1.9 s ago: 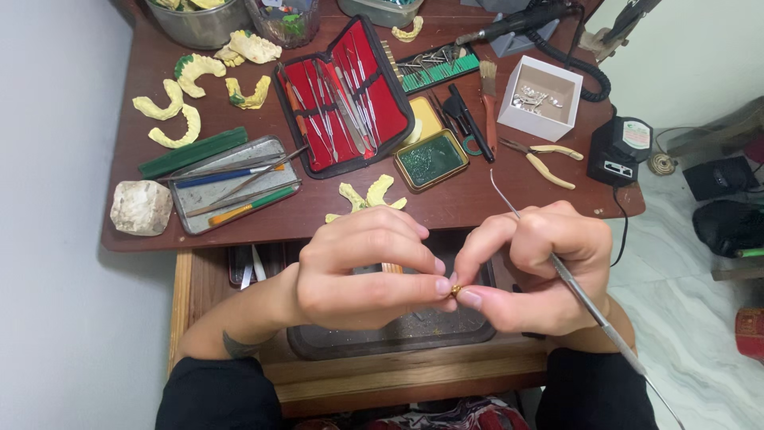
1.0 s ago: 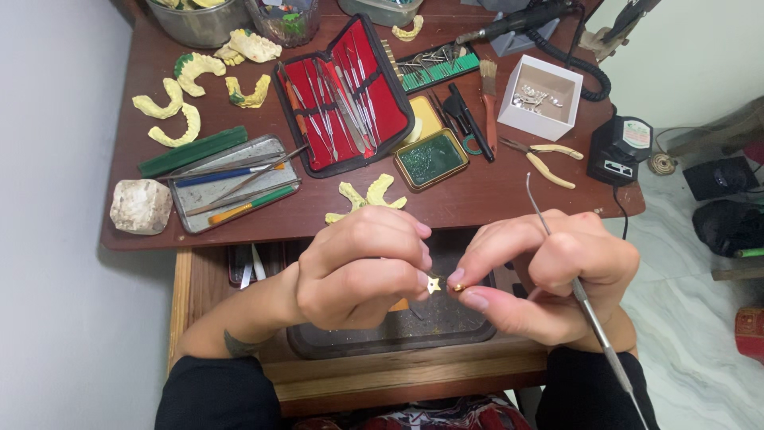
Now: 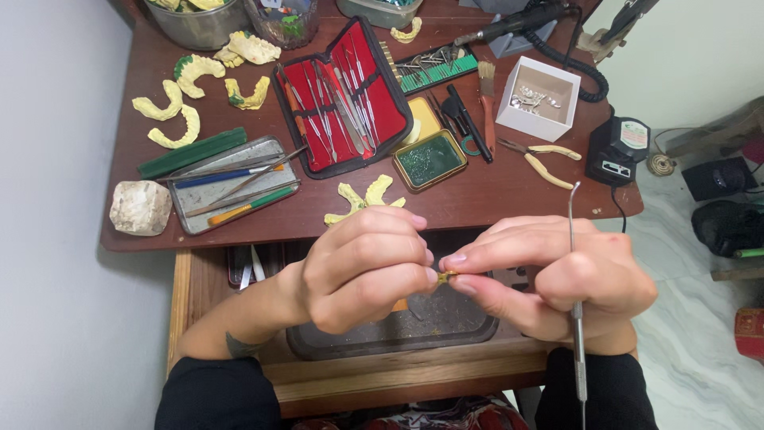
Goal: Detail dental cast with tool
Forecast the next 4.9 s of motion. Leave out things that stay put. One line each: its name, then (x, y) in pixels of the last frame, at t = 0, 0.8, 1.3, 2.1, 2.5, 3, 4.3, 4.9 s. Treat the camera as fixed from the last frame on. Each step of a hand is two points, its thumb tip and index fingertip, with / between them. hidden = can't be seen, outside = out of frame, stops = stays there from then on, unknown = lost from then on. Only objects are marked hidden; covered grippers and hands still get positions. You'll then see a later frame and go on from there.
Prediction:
double-ended metal dental carving tool: (578, 315) (549, 319) (570, 332) (556, 329) (661, 158) (617, 126) (603, 91) (630, 139)
small gold tooth caps: (444, 277) (445, 292) (446, 302) (440, 291) (560, 107) hidden (544, 165) (544, 165)
left hand: (422, 284)/(430, 271) (444, 276)/(453, 253) (423, 307)/(439, 308) (420, 286)/(433, 284) (432, 241)/(427, 233) (434, 240)/(425, 228) (340, 241)/(352, 182) (356, 216)/(375, 207)
right hand: (455, 290)/(550, 295) (450, 276)/(535, 291) (459, 303)/(552, 311) (450, 292)/(540, 309) (571, 112)/(642, 136) (582, 125)/(617, 113) (569, 118)/(626, 113) (564, 103)/(592, 89)

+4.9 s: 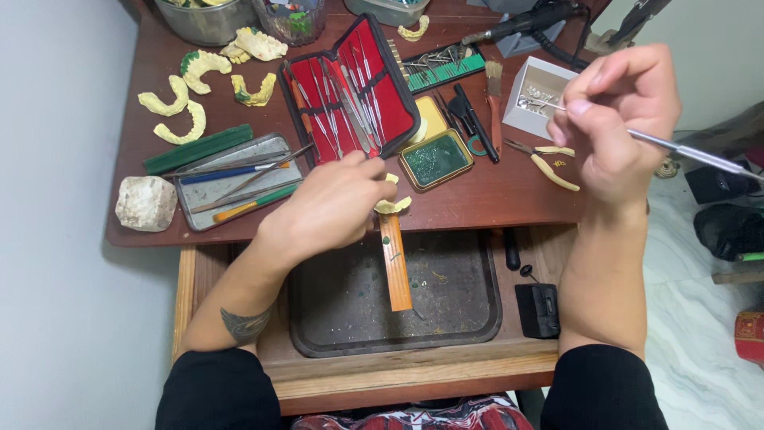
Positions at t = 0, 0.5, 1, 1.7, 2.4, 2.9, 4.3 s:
double-ended metal dental carving tool: (645, 137) (591, 161) (552, 239) (585, 320) (596, 330) (598, 337) (605, 347)
yellow dental cast with black writing: (387, 201) (392, 204) (436, 184) (448, 255) (459, 266) (460, 271) (466, 286)
left hand: (363, 212)/(382, 203) (380, 209)/(381, 208) (427, 224)/(430, 205) (452, 320)/(430, 259) (456, 329)/(437, 270) (455, 335)/(438, 276) (458, 348)/(443, 289)
right hand: (578, 100)/(607, 86) (494, 151)/(513, 139) (497, 232)/(516, 216) (507, 309)/(542, 309) (504, 312)/(542, 310) (498, 311)/(544, 315) (511, 336)/(557, 333)

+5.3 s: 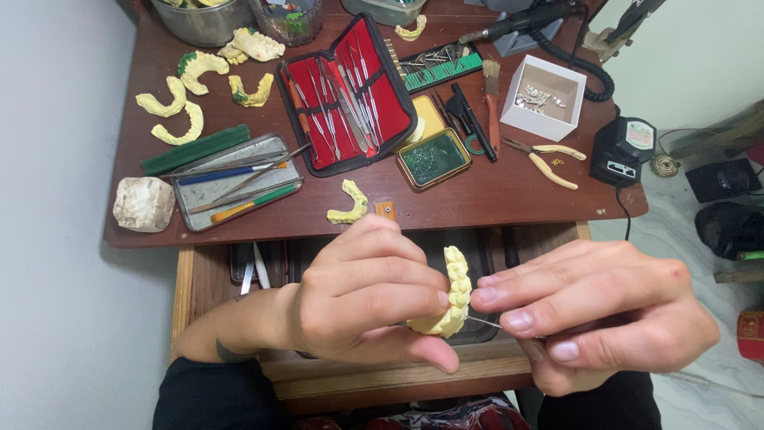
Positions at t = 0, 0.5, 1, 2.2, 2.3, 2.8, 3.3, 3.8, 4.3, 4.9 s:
yellow dental cast with black writing: (456, 299) (458, 301) (459, 301) (460, 299) (460, 299) (459, 299) (459, 300) (461, 299) (459, 298) (435, 293)
left hand: (455, 366)/(440, 301) (452, 366)/(442, 303) (443, 365)/(441, 303) (438, 358)/(442, 301) (439, 359)/(442, 301) (439, 359)/(443, 301) (437, 359)/(440, 301) (435, 357)/(442, 303) (432, 346)/(438, 305) (453, 357)/(426, 223)
right hand: (524, 357)/(561, 345) (514, 349)/(562, 352) (521, 357)/(562, 351) (523, 355)/(560, 350) (522, 361)/(561, 353) (524, 361)/(563, 353) (523, 362)/(556, 358) (521, 360)/(557, 355) (531, 343)/(583, 351) (516, 354)/(553, 353)

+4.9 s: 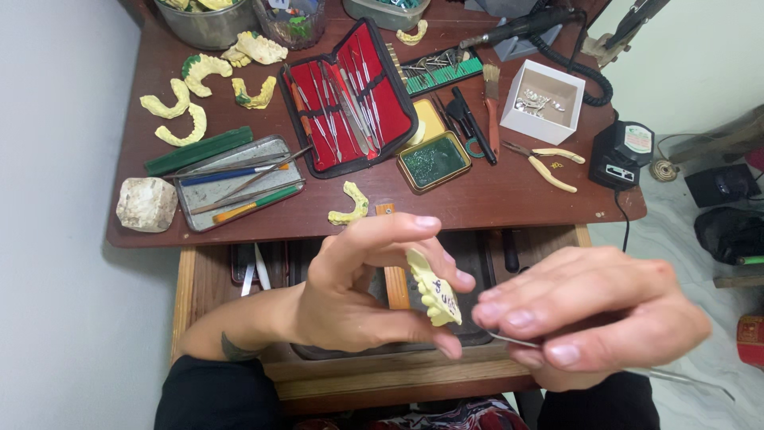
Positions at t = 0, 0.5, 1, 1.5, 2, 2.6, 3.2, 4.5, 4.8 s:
double-ended metal dental carving tool: (606, 364) (587, 356) (591, 358) (592, 360) (590, 356) (606, 320) (594, 347) stops
yellow dental cast with black writing: (434, 291) (434, 289) (438, 292) (438, 291) (437, 287) (439, 268) (444, 268) (452, 273) (453, 277)
left hand: (452, 356)/(426, 222) (460, 333)/(429, 247) (466, 332)/(435, 250) (463, 332)/(434, 246) (463, 326)/(432, 244) (446, 327)/(450, 207) (447, 323)/(447, 210) (445, 324)/(461, 207) (444, 327)/(457, 216)
right hand: (514, 352)/(551, 350) (505, 331)/(537, 330) (498, 330)/(529, 329) (498, 328)/(535, 332) (496, 319)/(535, 326) (533, 309)/(561, 306) (517, 330)/(551, 321) (502, 311)/(544, 313) (505, 316)/(543, 319)

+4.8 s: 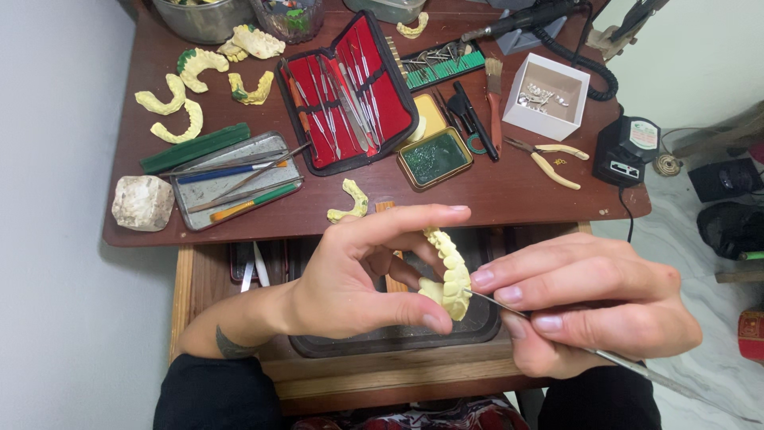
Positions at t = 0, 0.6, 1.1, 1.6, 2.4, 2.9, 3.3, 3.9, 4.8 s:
double-ended metal dental carving tool: (597, 351) (598, 360) (578, 388) (590, 361) (588, 371) (587, 371) (589, 372) (593, 372) (594, 382)
yellow dental cast with black writing: (454, 277) (455, 282) (440, 275) (433, 310) (435, 321) (436, 322) (436, 324) (437, 325) (444, 330)
left hand: (444, 328)/(458, 214) (446, 335)/(458, 215) (441, 323)/(425, 241) (422, 304)/(424, 286) (435, 298)/(428, 294) (435, 300)/(428, 295) (435, 301)/(428, 301) (432, 314)/(431, 307) (427, 312)/(424, 324)
right hand: (507, 319)/(546, 322) (498, 322)/(537, 332) (496, 378)/(526, 356) (517, 336)/(553, 339) (497, 349)/(532, 353) (497, 348)/(535, 355) (497, 353)/(535, 357) (506, 348)/(538, 355) (504, 358)/(546, 367)

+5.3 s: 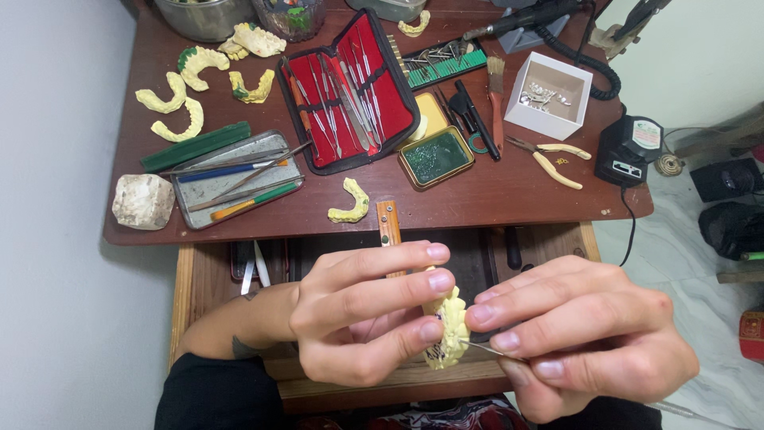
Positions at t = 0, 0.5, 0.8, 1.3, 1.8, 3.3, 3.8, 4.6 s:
left hand: (428, 312)/(429, 324) (434, 314)/(433, 329) (437, 317)/(433, 329) (433, 319)/(430, 327) (428, 330)/(435, 335) (432, 336)/(435, 336) (430, 340)/(433, 339) (435, 324)/(432, 330)

